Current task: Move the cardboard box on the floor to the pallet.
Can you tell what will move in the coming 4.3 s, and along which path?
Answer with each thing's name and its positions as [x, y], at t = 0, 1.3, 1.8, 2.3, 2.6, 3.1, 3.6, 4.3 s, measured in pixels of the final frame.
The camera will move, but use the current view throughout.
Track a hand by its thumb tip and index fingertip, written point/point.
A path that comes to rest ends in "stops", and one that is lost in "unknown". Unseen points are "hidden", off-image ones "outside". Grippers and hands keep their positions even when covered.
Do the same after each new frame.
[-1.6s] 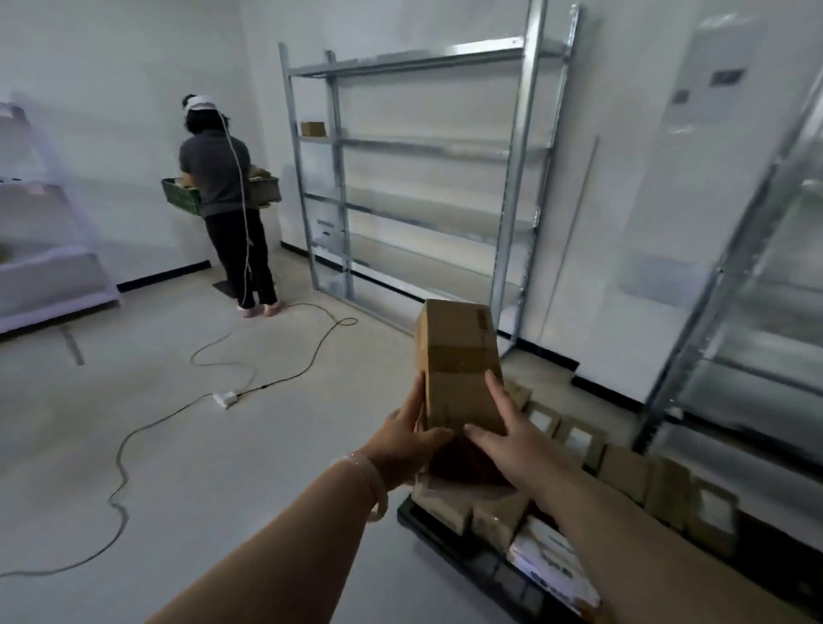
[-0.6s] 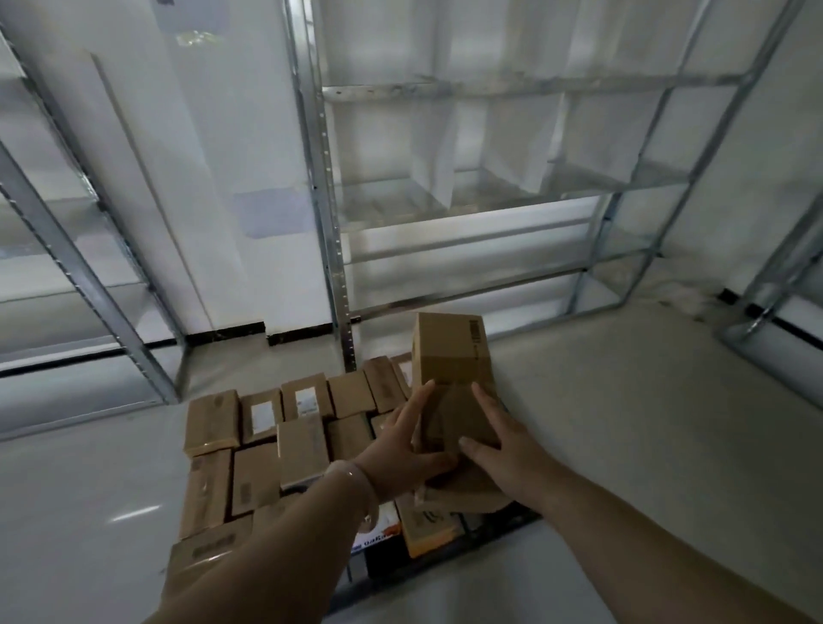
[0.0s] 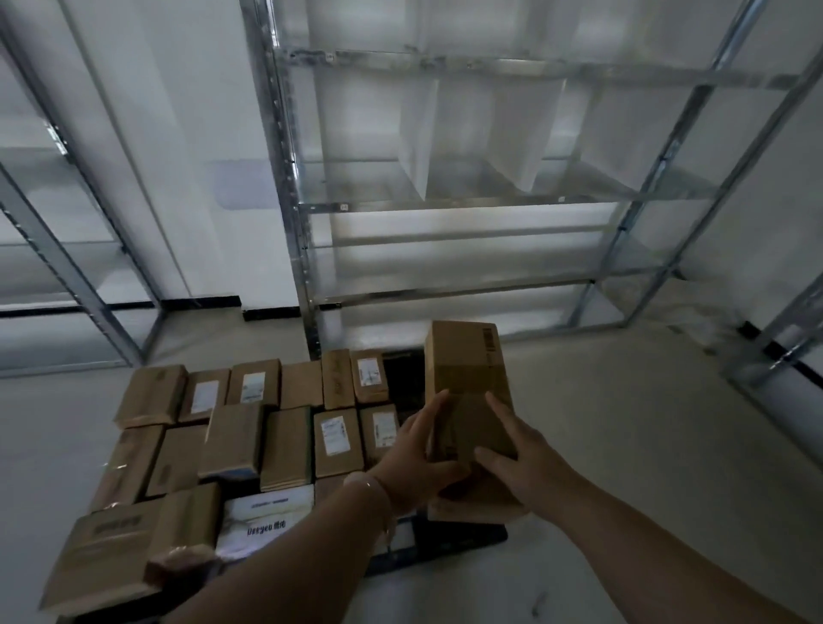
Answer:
narrow taped cardboard box: [469, 412] [447, 305] [424, 351] [405, 374] [406, 376] [399, 373] [401, 338] hidden
left hand: [464, 466]/[450, 393] [453, 327]/[437, 302] [426, 369]/[415, 351] [409, 397]/[399, 380] [415, 402]/[403, 386] [411, 403]/[397, 389] [390, 358]/[369, 333] [416, 361]/[364, 344]
right hand: [470, 443]/[485, 386] [452, 321]/[454, 295] [430, 364]/[428, 344] [410, 389]/[409, 370] [416, 393]/[414, 376] [408, 393]/[406, 377] [402, 361]/[385, 333] [437, 363]/[379, 340]

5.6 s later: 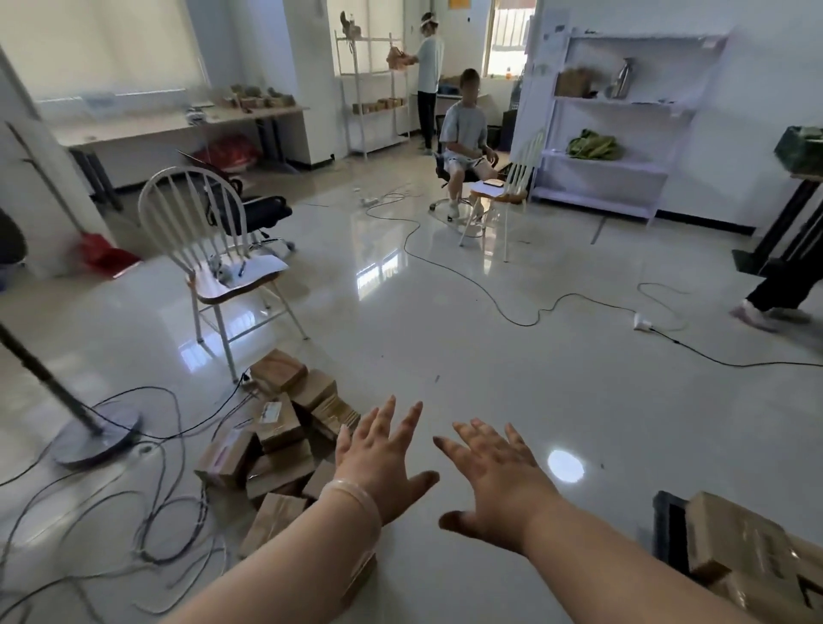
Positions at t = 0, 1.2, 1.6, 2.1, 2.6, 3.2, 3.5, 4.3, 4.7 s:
cardboard box with red stripe and lettering: [276, 371] [276, 371] [276, 371] [276, 371] [276, 371] [276, 371] [277, 367] [206, 258] [229, 233]
left hand: [438, 465]/[415, 394] [377, 273]/[357, 245] [352, 248]/[330, 228] [323, 252]/[300, 230] [285, 280]/[258, 270] [282, 363]/[262, 353] [285, 369]/[262, 365] [223, 254]/[188, 252] [252, 224]/[219, 223]
right hand: [437, 508]/[435, 425] [381, 283]/[371, 252] [359, 253]/[344, 231] [339, 253]/[311, 239] [296, 279]/[276, 267] [283, 362]/[272, 349] [284, 369]/[274, 353] [216, 252]/[191, 239] [245, 226]/[201, 214]

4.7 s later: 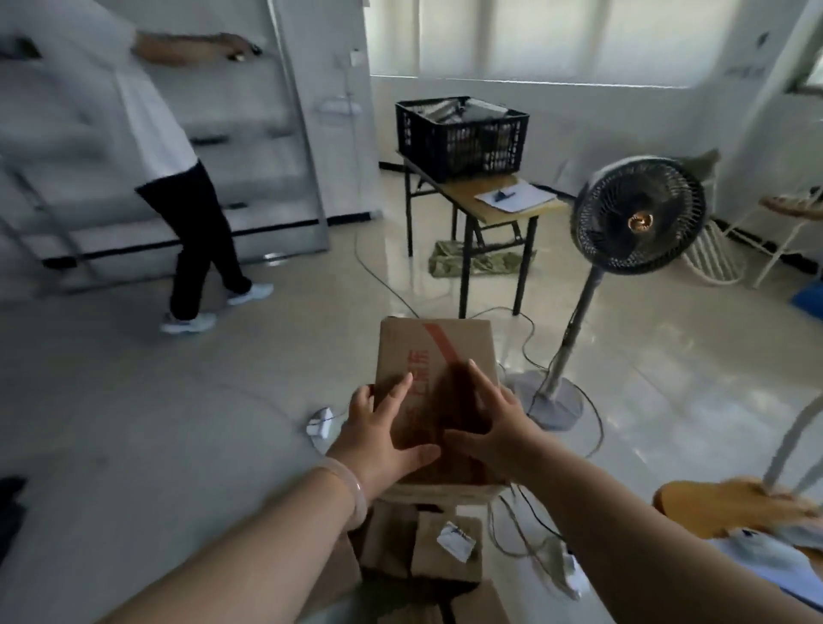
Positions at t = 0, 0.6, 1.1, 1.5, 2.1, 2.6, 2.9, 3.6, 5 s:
cardboard box with red stripe and lettering: [437, 405] outside outside outside outside outside outside outside outside
left hand: [437, 444]/[407, 370] outside outside outside outside outside outside outside outside
right hand: [443, 434]/[463, 356] outside outside outside outside outside outside outside outside

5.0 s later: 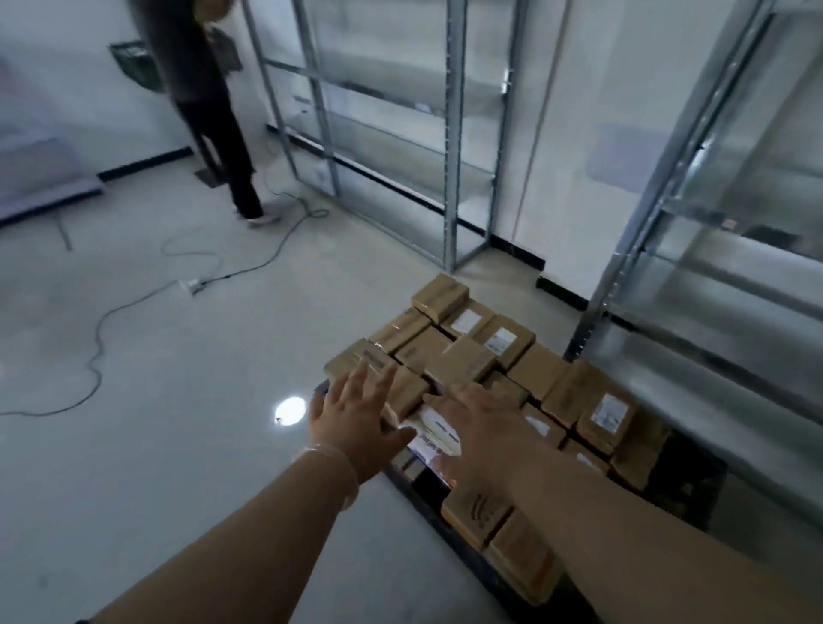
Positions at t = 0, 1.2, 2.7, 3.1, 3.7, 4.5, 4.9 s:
left hand: [415, 419]/[392, 352] outside outside outside outside outside unknown
right hand: [426, 452]/[425, 386] outside outside outside outside outside unknown

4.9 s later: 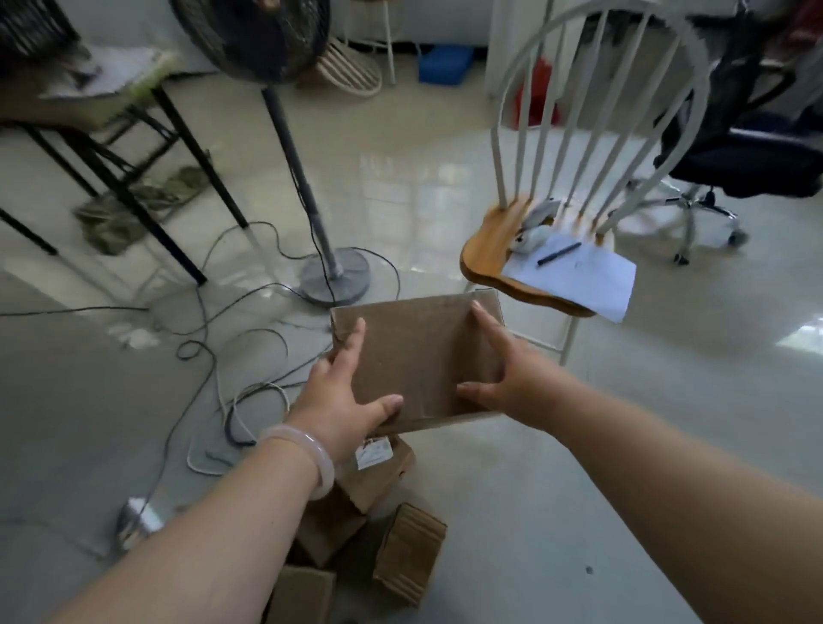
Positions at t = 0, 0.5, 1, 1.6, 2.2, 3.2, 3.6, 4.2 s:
plain flat cardboard box: [418, 363] outside hidden hidden hidden hidden hidden hidden
right hand: [455, 386]/[475, 292] outside unknown

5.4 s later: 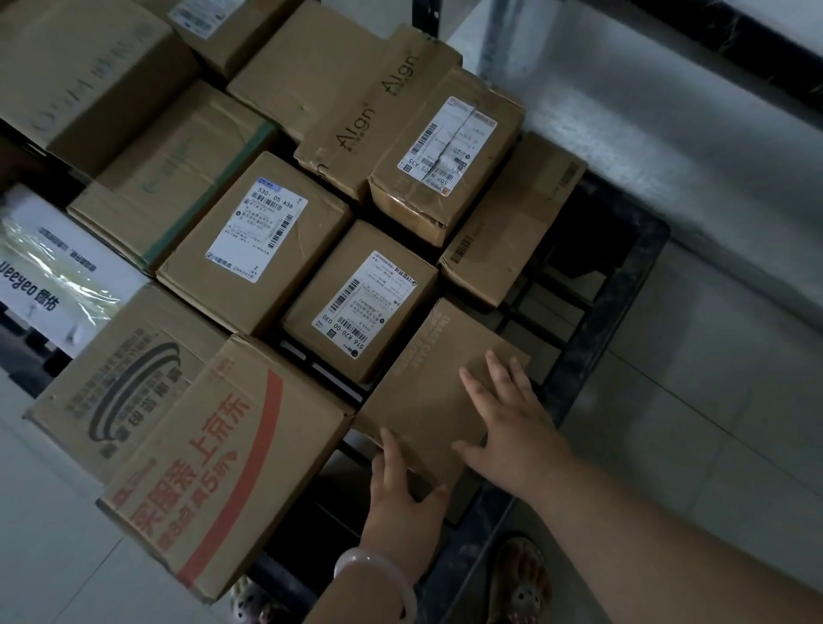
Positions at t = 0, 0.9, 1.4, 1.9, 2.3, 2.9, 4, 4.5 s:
plain flat cardboard box: [441, 392] [442, 376] [438, 369] [439, 381] [439, 381] hidden hidden hidden
left hand: [445, 480]/[379, 420] [454, 465]/[379, 410] [445, 444]/[377, 389] [348, 311]/[129, 66] unknown
right hand: [450, 438]/[463, 359] [483, 359]/[503, 311] [473, 379]/[496, 312] [468, 360]/[486, 86] unknown

